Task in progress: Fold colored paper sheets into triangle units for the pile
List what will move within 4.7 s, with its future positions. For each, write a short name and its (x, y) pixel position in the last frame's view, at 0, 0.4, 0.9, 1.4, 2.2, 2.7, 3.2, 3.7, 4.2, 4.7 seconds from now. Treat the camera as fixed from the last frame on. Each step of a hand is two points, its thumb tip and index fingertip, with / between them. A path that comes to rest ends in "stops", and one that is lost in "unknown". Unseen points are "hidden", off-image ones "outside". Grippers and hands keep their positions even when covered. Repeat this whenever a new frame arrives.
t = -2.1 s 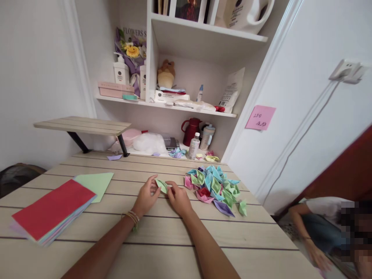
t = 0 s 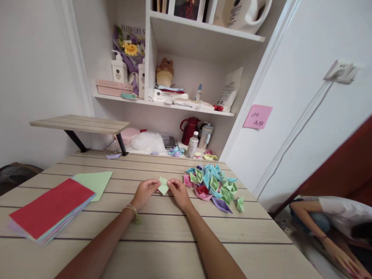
right hand: (169, 183)/(167, 185) (167, 186)/(167, 181) (165, 189)/(163, 183) (166, 188)/(164, 188) (167, 188)/(164, 183) (171, 184)/(170, 183) (167, 188)/(165, 185) (167, 189)/(165, 189) (164, 190)/(163, 188) (163, 190)/(164, 185)

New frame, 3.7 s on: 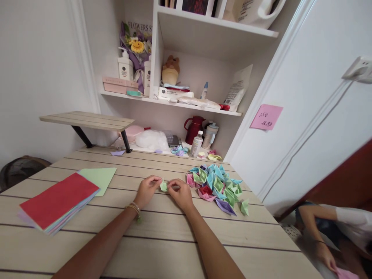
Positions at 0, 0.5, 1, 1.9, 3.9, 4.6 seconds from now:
light green folded paper: (163, 186) (164, 188) (163, 185) (182, 166) hidden hidden
red paper sheet: (60, 199) (60, 199) (60, 199) (60, 199) (165, 184) (169, 184)
left hand: (162, 182)/(163, 182) (162, 183)/(162, 183) (162, 181)/(160, 180) (157, 176)/(156, 173) unknown
right hand: (170, 188)/(168, 188) (167, 188)/(165, 186) (166, 188)/(167, 183) (190, 178)/(189, 176) (178, 185)/(176, 177) (179, 183)/(177, 177)

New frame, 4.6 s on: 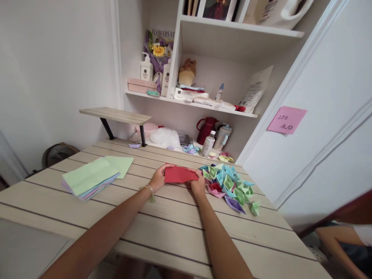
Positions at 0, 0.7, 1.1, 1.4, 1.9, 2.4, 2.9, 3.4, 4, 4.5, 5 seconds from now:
red paper sheet: (180, 175) (177, 168) (176, 166) (175, 171) (176, 167) (176, 166) (177, 173) (178, 168) (178, 176) (180, 175) (181, 178)
left hand: (175, 178)/(173, 165) (172, 171)/(168, 167) (173, 173)/(173, 167) (175, 178)/(174, 170) (174, 176)/(174, 173) (174, 173)/(175, 172) stops
right hand: (190, 176)/(188, 170) (186, 176)/(186, 171) (186, 176)/(184, 169) (180, 185)/(181, 171) (183, 180)/(184, 176) (182, 180)/(182, 177) (179, 184)/(181, 169) (185, 176)/(184, 175) (185, 175)/(182, 175) (187, 174)/(183, 176) (183, 182)/(182, 175)

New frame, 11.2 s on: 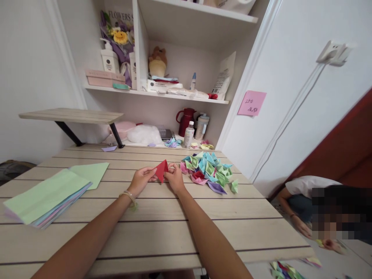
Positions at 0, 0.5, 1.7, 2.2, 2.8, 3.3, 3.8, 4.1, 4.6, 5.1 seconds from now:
red paper sheet: (162, 170) (161, 170) (160, 171) (162, 173) (154, 167) (153, 165) (154, 167) (155, 168) (153, 170) (159, 170)
right hand: (163, 173)/(166, 168) (164, 168)/(160, 170) (163, 169)/(159, 170) (161, 171)/(160, 173) (160, 176)/(154, 168) (160, 174)/(153, 168) (159, 173)/(157, 163) (160, 172)/(157, 166) (159, 173)/(154, 167) (164, 171)/(163, 168)

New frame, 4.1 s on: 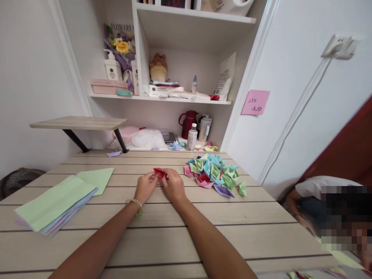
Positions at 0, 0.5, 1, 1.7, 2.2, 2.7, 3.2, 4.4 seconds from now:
red paper sheet: (159, 173) (157, 174) (164, 174) (163, 178) (165, 181) (163, 167) (162, 170) (163, 173)

